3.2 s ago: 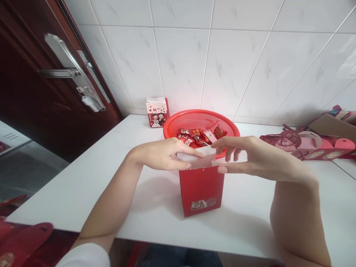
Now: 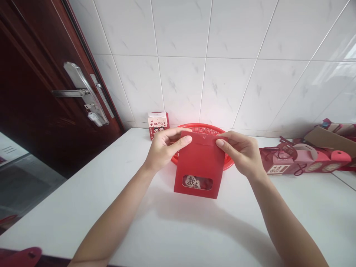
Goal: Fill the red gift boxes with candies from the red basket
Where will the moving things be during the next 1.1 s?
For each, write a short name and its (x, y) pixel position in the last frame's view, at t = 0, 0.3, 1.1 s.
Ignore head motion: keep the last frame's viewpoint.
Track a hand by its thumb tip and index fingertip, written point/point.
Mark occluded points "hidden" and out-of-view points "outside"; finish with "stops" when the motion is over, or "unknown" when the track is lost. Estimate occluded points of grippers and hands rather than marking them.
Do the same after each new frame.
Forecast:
left hand: (193, 137)/(193, 133) (195, 139)/(193, 140) (202, 144)/(199, 147)
right hand: (216, 139)/(214, 145) (216, 140)/(214, 146) (207, 146)/(208, 151)

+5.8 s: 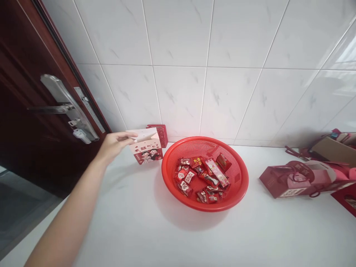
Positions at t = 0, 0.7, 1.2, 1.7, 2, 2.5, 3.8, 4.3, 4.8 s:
pink gift box with cartoon couple: hidden (181, 237) (204, 222) (215, 220) (213, 223) (218, 236) (215, 232) stops
long pink and white candy packet: (217, 172) (217, 172) (217, 172) (217, 172) (217, 172) (217, 172) (222, 150) stops

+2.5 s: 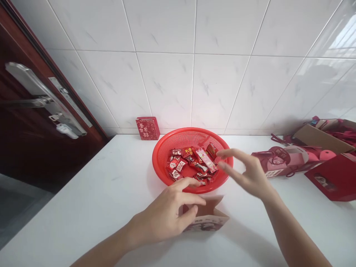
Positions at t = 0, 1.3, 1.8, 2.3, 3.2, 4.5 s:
long pink and white candy packet: (206, 159) (210, 140) (212, 139) (211, 139) (211, 139) (210, 142)
red candy packet with white emblem: hidden (203, 154) (203, 154) (202, 156) (190, 143) hidden
left hand: (194, 208)/(209, 207) (187, 152)/(192, 145) (195, 156)/(198, 153) (198, 158)/(193, 154) (187, 138)/(193, 134) (197, 150)/(199, 150)
right hand: (218, 163)/(216, 157) (209, 143)/(214, 139) (209, 142)/(213, 136) (210, 142)/(212, 136) (210, 142)/(212, 137) (209, 144)/(206, 142)

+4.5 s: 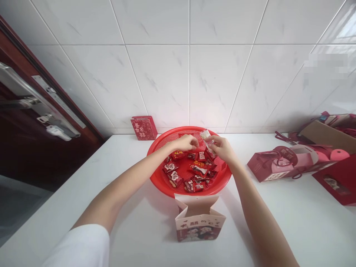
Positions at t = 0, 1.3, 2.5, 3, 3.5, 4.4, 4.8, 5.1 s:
left hand: (195, 150)/(198, 150) (205, 143)/(205, 144) (199, 148)/(203, 143) (203, 147)/(205, 146) (201, 145)/(200, 143) (200, 141)/(199, 139) (203, 140)/(199, 142) (203, 140)/(199, 143)
right hand: (207, 144)/(204, 142) (202, 145)/(206, 149) (202, 144)/(208, 148) (201, 142)/(208, 148) (202, 140)/(205, 146) (203, 143)/(203, 140) (203, 146)/(204, 139) (204, 145)/(205, 139)

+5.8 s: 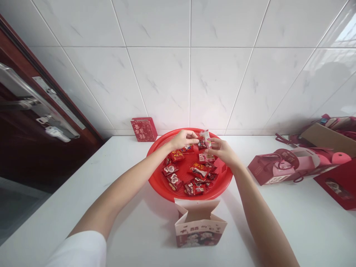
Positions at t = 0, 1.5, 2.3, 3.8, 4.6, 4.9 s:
long pink and white candy packet: (207, 144) (210, 141) (216, 137) stops
small dark wrapped candy: (202, 143) (204, 145) (209, 137) (209, 137) stops
left hand: (202, 142)/(196, 142) (204, 144)/(201, 143) (203, 184)/(204, 174) (197, 162)/(195, 160) (201, 144)/(199, 146) (201, 147)/(199, 151)
right hand: (203, 151)/(203, 143) (205, 147)/(204, 142) (211, 139)/(211, 136) (211, 139)/(210, 136) (208, 141)/(209, 138) (208, 141)/(209, 139)

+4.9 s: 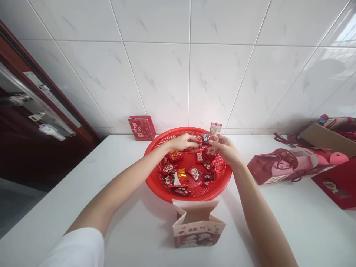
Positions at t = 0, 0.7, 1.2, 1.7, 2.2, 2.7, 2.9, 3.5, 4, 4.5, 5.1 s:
long pink and white candy packet: (214, 136) (216, 137) (217, 136) (218, 135) (221, 134) (220, 134) (219, 135) (218, 135) stops
small red candy with white label: (195, 174) (195, 174) (198, 150) (197, 137) (204, 138) (203, 139) (203, 139) stops
left hand: (200, 147)/(198, 150) (192, 177)/(198, 166) (202, 156)/(199, 153) (206, 141)/(202, 139) (207, 186)/(215, 173) (197, 163)/(195, 166) (186, 177)/(193, 173) (184, 170)/(186, 168) (193, 152)/(190, 152) (194, 150)/(187, 151) (183, 156)/(181, 160)
right hand: (207, 141)/(208, 138) (206, 141)/(207, 139) (207, 140)/(206, 139) (209, 138)/(208, 137) (213, 135)/(213, 135) (211, 135)/(211, 136) (211, 135)/(211, 136) (210, 136)/(208, 137) stops

